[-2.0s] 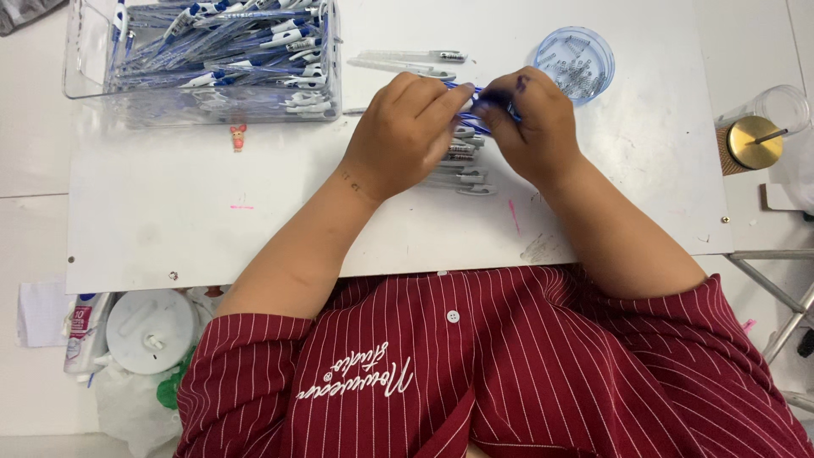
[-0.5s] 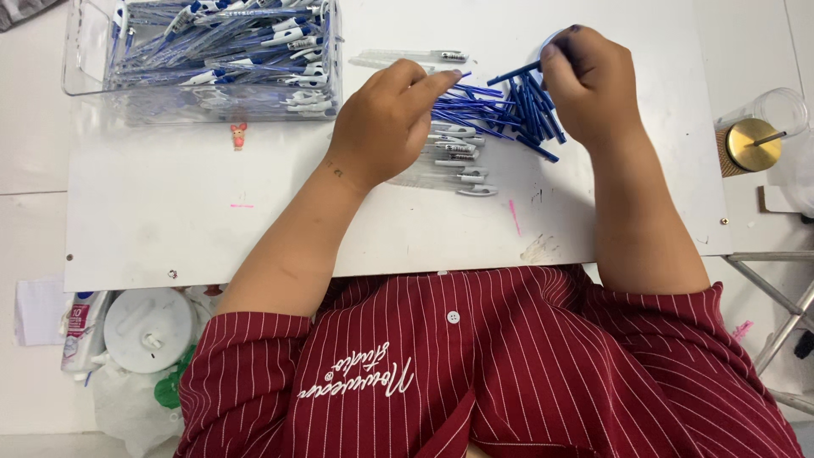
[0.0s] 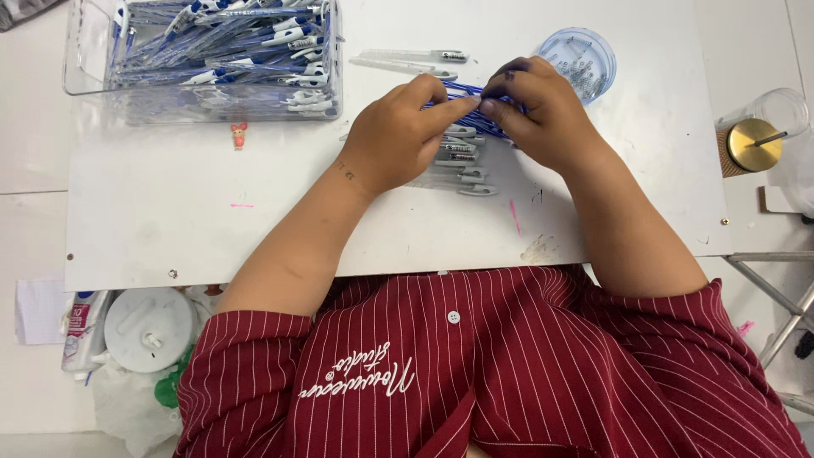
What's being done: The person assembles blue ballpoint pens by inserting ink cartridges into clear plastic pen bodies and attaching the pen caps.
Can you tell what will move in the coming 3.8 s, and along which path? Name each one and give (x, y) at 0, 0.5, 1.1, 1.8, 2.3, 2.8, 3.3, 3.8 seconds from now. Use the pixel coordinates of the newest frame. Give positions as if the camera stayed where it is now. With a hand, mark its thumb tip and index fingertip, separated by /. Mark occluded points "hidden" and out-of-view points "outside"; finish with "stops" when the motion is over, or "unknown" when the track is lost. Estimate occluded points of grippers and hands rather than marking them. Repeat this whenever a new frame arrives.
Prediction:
clear pen with white clip: hidden hidden (415, 90) (433, 127) stops
thin blue ink cartridge: (485, 74) (506, 72) hidden hidden hidden hidden hidden hidden
left hand: (435, 122)/(473, 101) (421, 101)/(451, 82) (453, 107)/(476, 119) (443, 130)/(483, 132) (373, 47)/(337, 24) (351, 47)/(307, 93) (358, 37)/(309, 70) (475, 197)/(480, 91)
right hand: (486, 105)/(484, 100) (546, 51)/(542, 55) (493, 78)/(471, 113) (524, 49)/(513, 83) (548, 58)/(567, 81) (538, 59)/(555, 78) (538, 51)/(547, 41) (449, 180)/(440, 132)

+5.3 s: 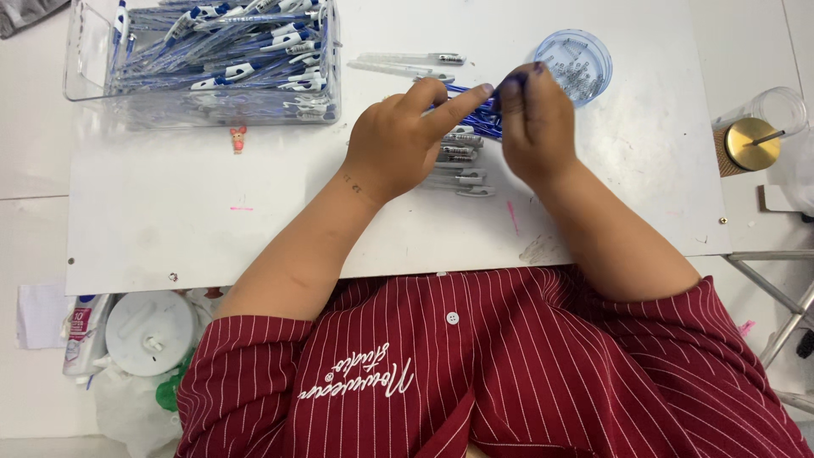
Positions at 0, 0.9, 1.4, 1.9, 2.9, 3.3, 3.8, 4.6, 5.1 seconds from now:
clear pen with white clip: hidden hidden hidden hidden (421, 96) (404, 89) (408, 92) (433, 108) (433, 108)
thin blue ink cartridge: hidden hidden (468, 78) (502, 72) (465, 79) stops
left hand: (427, 121)/(483, 91) (413, 109)/(461, 83) (415, 115)/(465, 88) (419, 110)/(461, 82) (432, 106)/(461, 115) (442, 104)/(465, 123) (444, 99)/(466, 113) (375, 40)/(345, 22) (349, 56)/(307, 101)
right hand: (513, 81)/(504, 96) (499, 89)/(497, 89) (502, 88)/(496, 87) (541, 55)/(539, 65) (479, 93)/(470, 121) (482, 82)/(481, 135) (490, 76)/(497, 132) (542, 70)/(569, 90) (537, 60)/(568, 87)

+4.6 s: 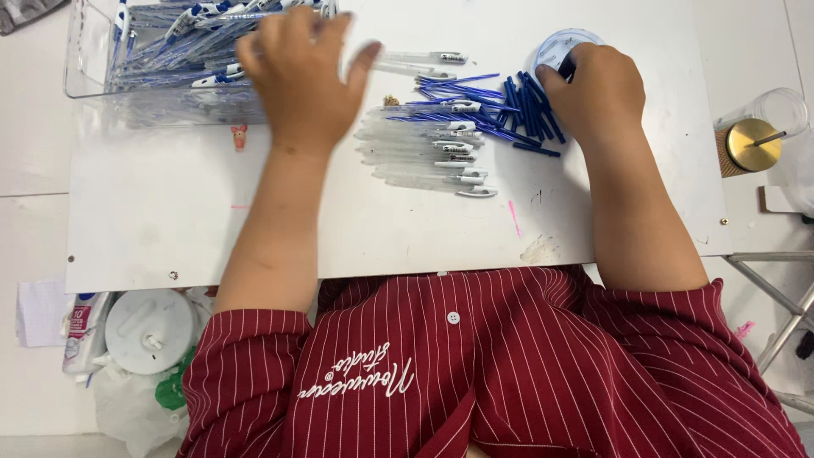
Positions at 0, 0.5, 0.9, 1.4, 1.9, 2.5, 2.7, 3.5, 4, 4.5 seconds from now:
clear pen with white clip: hidden hidden hidden (358, 116) (414, 130) (453, 113) (447, 114) (426, 117) (413, 119) (427, 110)
left hand: (377, 39)/(347, 21) (351, 55)/(309, 101) (349, 30)/(316, 39) (477, 183)/(478, 81) (486, 142)/(487, 88) (431, 117)/(477, 94) (426, 119)/(475, 100) (434, 107)/(461, 85) (447, 111)/(472, 118) (437, 110)/(471, 124)
right hand: (544, 70)/(571, 91) (539, 60)/(570, 88) (543, 47)/(549, 57) (452, 175)/(447, 135) (483, 123)/(474, 110) (497, 104)/(491, 102) (493, 108)/(484, 108) (530, 90)/(536, 110) (485, 96)/(483, 138) (491, 84)/(478, 134)

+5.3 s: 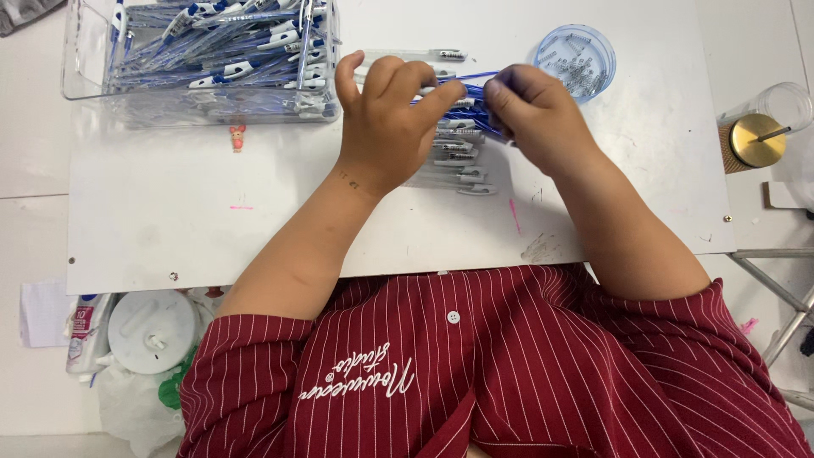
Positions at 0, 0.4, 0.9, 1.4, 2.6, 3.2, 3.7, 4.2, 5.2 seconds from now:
clear pen with white clip: (413, 87) (388, 69) (423, 82) (415, 85) (428, 122) stops
clear pen with white clip: hidden hidden hidden hidden hidden (309, 35) (299, 28) (294, 0) (432, 40)
left hand: (420, 95)/(454, 94) (376, 77)/(420, 64) (460, 111)/(475, 134) (441, 100)/(474, 109) outside/(274, 10) (308, 64)/(298, 64) (288, 53)/(289, 62) (285, 29)/(282, 30) (404, 63)/(398, 63)
right hand: (488, 84)/(494, 107) (520, 61)/(523, 69) (495, 77)/(464, 110) (496, 68)/(482, 110) (567, 59)/(580, 62) (549, 80)/(557, 80) (549, 96)/(552, 85) (552, 87)/(555, 100) (549, 91)/(559, 90)

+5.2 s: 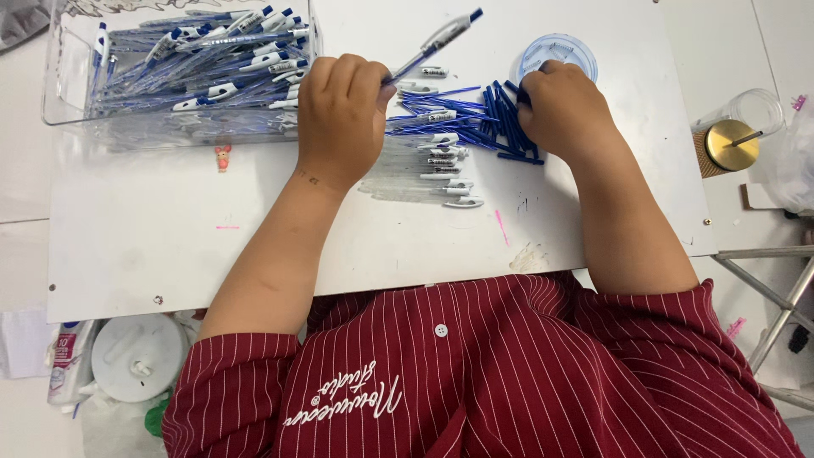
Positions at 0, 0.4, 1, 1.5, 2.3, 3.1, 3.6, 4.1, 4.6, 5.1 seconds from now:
clear pen with white clip: (413, 61) (406, 65) (435, 87) (441, 99) (397, 62) (373, 54) (375, 51) (416, 99) (416, 129) (416, 129)
dark blue pen tube: (476, 15) (478, 36) (510, 76) (513, 82) (517, 89) hidden hidden hidden hidden hidden
thin blue ink cartridge: hidden hidden hidden hidden hidden (475, 64) (462, 92) (456, 93) stops
left hand: (387, 83)/(381, 83) (380, 78)/(375, 78) (396, 97)/(399, 96) (404, 110)/(419, 102) (355, 72)/(372, 70) (327, 51)/(356, 39) (338, 57)/(348, 42) (382, 104)/(402, 97) (365, 72)/(341, 54) (290, 55)/(276, 104)
right hand: (530, 106)/(539, 105) (554, 74)/(567, 74) (520, 80)/(512, 80) (508, 87)/(500, 116) (531, 104)/(544, 118) (513, 80)/(500, 71) (494, 98)/(483, 86) (504, 90)/(498, 86) (537, 81)/(548, 70) (527, 82)/(554, 92)

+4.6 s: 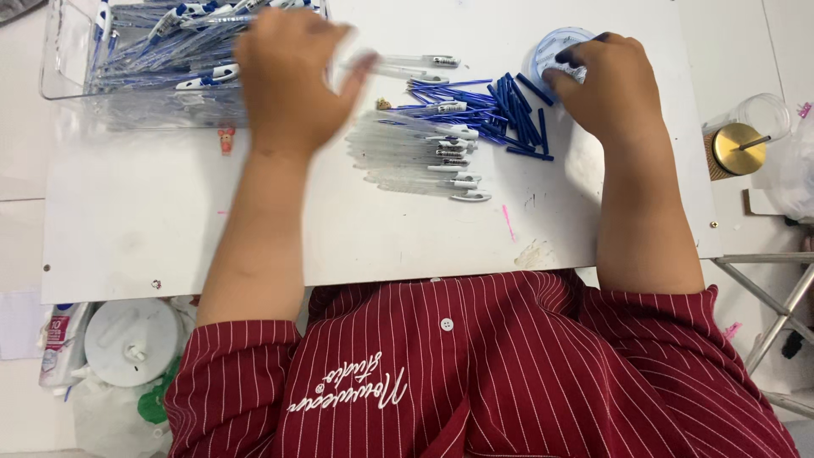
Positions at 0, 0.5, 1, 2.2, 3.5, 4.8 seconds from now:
clear pen with white clip: hidden hidden hidden (430, 123) (432, 127) (453, 119)
left hand: (375, 55)/(351, 36) (297, 35)/(281, 86) (310, 25)/(272, 46) (456, 134)/(461, 98) (454, 115)/(478, 98) (433, 121)/(462, 107)
right hand: (550, 73)/(562, 62) (540, 73)/(566, 85) (525, 69)/(558, 4) (474, 122)/(467, 114) (494, 101)/(498, 118) (475, 113)/(470, 113)

